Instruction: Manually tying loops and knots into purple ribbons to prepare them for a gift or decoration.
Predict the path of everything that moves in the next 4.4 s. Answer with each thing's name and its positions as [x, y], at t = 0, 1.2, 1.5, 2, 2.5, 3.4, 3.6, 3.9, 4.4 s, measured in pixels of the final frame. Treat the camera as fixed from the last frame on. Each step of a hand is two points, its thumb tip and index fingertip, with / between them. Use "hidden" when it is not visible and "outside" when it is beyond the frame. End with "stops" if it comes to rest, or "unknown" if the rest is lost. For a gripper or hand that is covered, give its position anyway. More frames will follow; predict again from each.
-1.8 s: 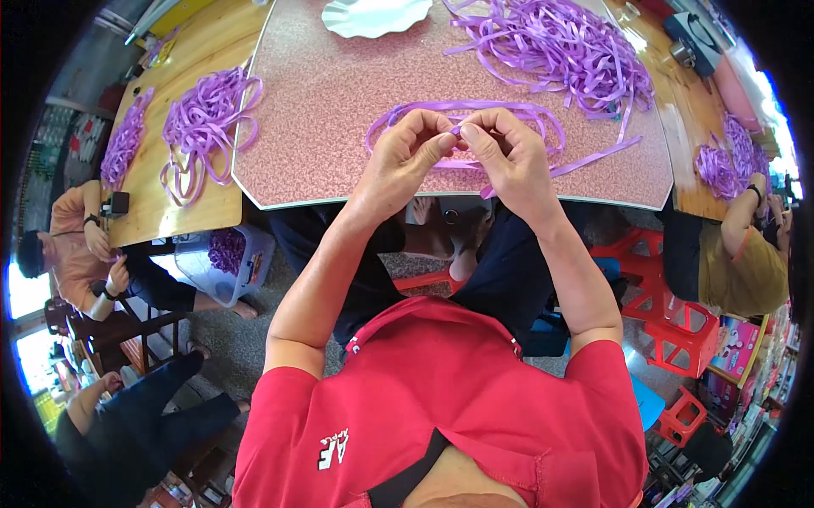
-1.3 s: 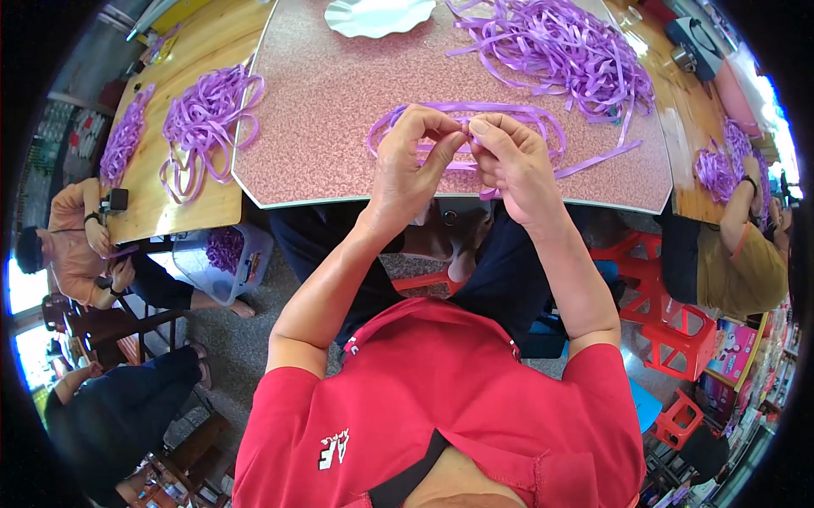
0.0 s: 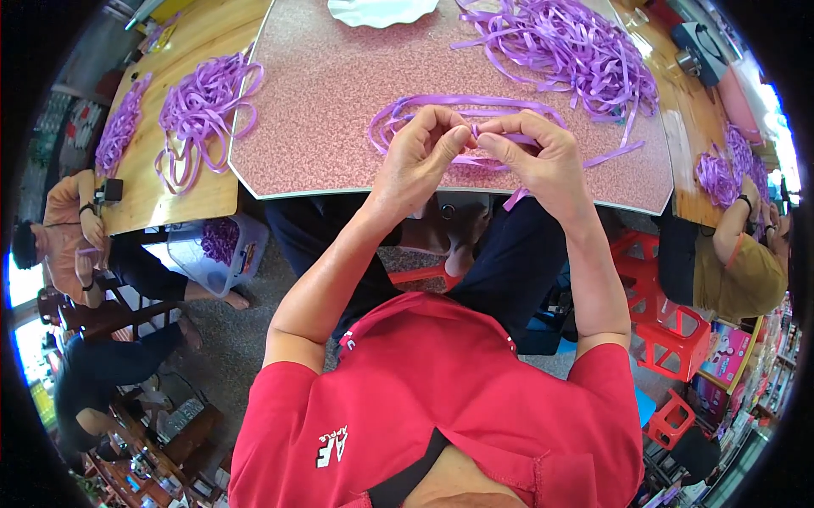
purple ribbon with small end clasps: [514, 199] [514, 211] [513, 213] [511, 213] [512, 214] [510, 214] [511, 216] [509, 217] [541, 190]
left hand: [468, 131]/[467, 129] [476, 141]/[474, 142] [475, 142]/[477, 144] [476, 159]/[470, 133] [470, 151]/[467, 142] [467, 152]/[465, 144] [481, 166]/[485, 128] [452, 168]/[459, 155] [403, 229]/[407, 229]
right hand: [488, 141]/[487, 129] [491, 149]/[488, 136] [496, 148]/[492, 140] [496, 148]/[489, 143] [493, 156]/[489, 146] [494, 153]/[486, 145] [496, 153]/[488, 146] [477, 170]/[473, 169] [448, 232]/[449, 226]

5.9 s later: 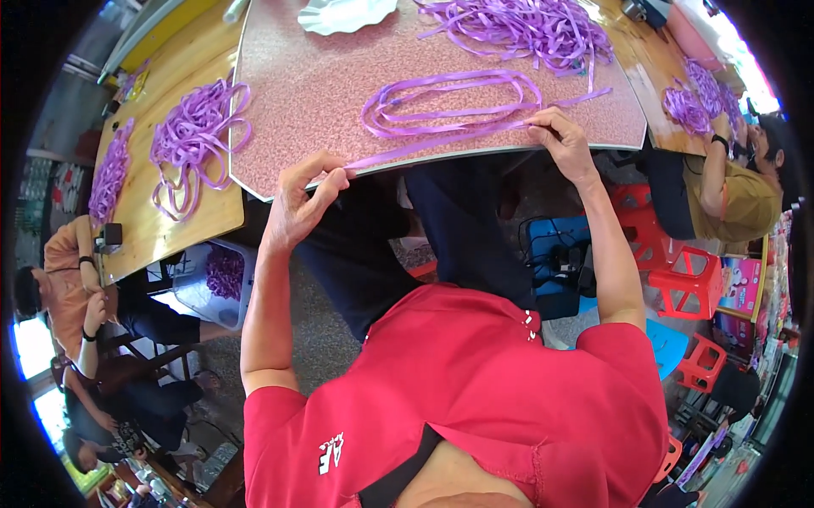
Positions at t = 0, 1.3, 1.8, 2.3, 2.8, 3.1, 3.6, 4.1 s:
purple ribbon with small end clasps: [452, 138] [466, 123] [471, 117] [496, 122] [528, 144] [524, 141] [466, 122] [438, 90]
left hand: [340, 172]/[344, 176] [317, 128]/[326, 129] [315, 112]/[323, 109] [405, 115]/[406, 90] [504, 124]/[498, 118] [486, 123]/[483, 117] [457, 120]/[451, 127] [291, 117]/[288, 133]
right hand: [532, 130]/[530, 124] [528, 123]/[522, 116] [526, 120]/[519, 112] [523, 113]/[518, 113] [506, 106]/[504, 113] [494, 117]/[489, 115] [480, 119]/[471, 106] [583, 100]/[580, 95]

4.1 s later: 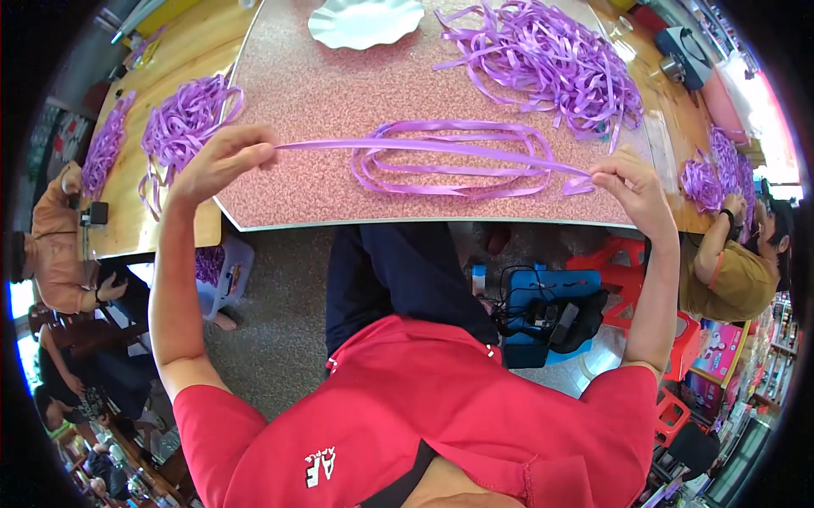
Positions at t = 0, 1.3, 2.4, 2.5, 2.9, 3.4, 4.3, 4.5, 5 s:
purple ribbon with small end clasps: [439, 146] [453, 121] [472, 106] [468, 117] [534, 197] [490, 159] [490, 175] [494, 178] [495, 172]
left hand: [273, 151]/[270, 164] [528, 165]/[555, 152] [256, 71]/[282, 54] [268, 69]/[295, 56] [467, 156]/[483, 148] [485, 183]/[485, 178] [474, 188]/[476, 172] [479, 192]/[482, 175] [486, 187]/[486, 173]
right hand: [598, 179]/[597, 172] [544, 199]/[543, 171] [671, 214]/[667, 204] [671, 215]/[666, 206] [593, 175]/[594, 154] [489, 175]/[494, 152] [504, 177]/[490, 154] [513, 174]/[500, 160] [512, 175]/[508, 158]

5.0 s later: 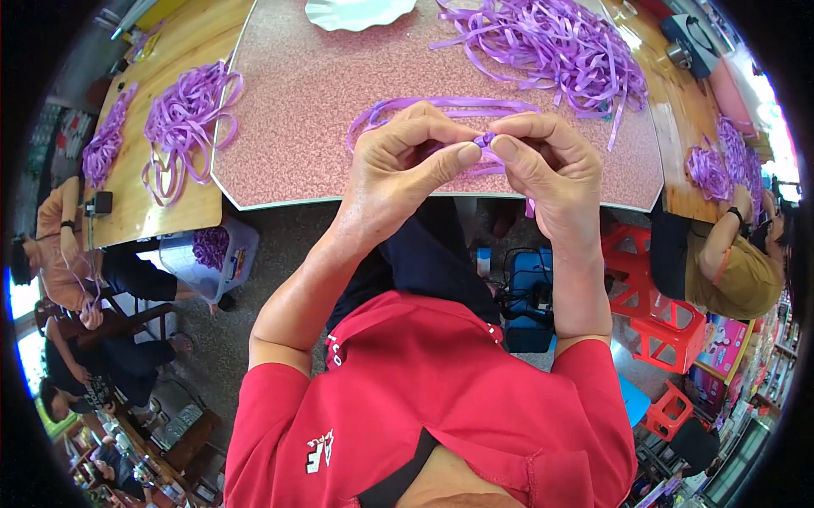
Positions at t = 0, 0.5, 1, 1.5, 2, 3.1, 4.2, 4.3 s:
right hand: [503, 144]/[499, 127] [498, 153]/[497, 133] [494, 158]/[489, 145] [493, 153]/[496, 139] [501, 151]/[497, 129] [493, 153]/[494, 139] stops

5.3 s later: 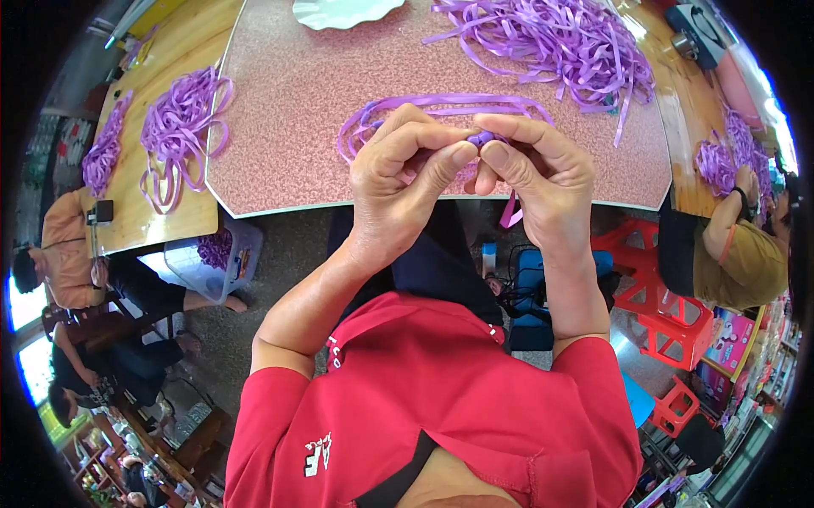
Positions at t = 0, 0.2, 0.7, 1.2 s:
right hand: [491, 152]/[482, 123] [493, 155]/[483, 125] [498, 158]/[493, 136] [494, 162]/[491, 142]

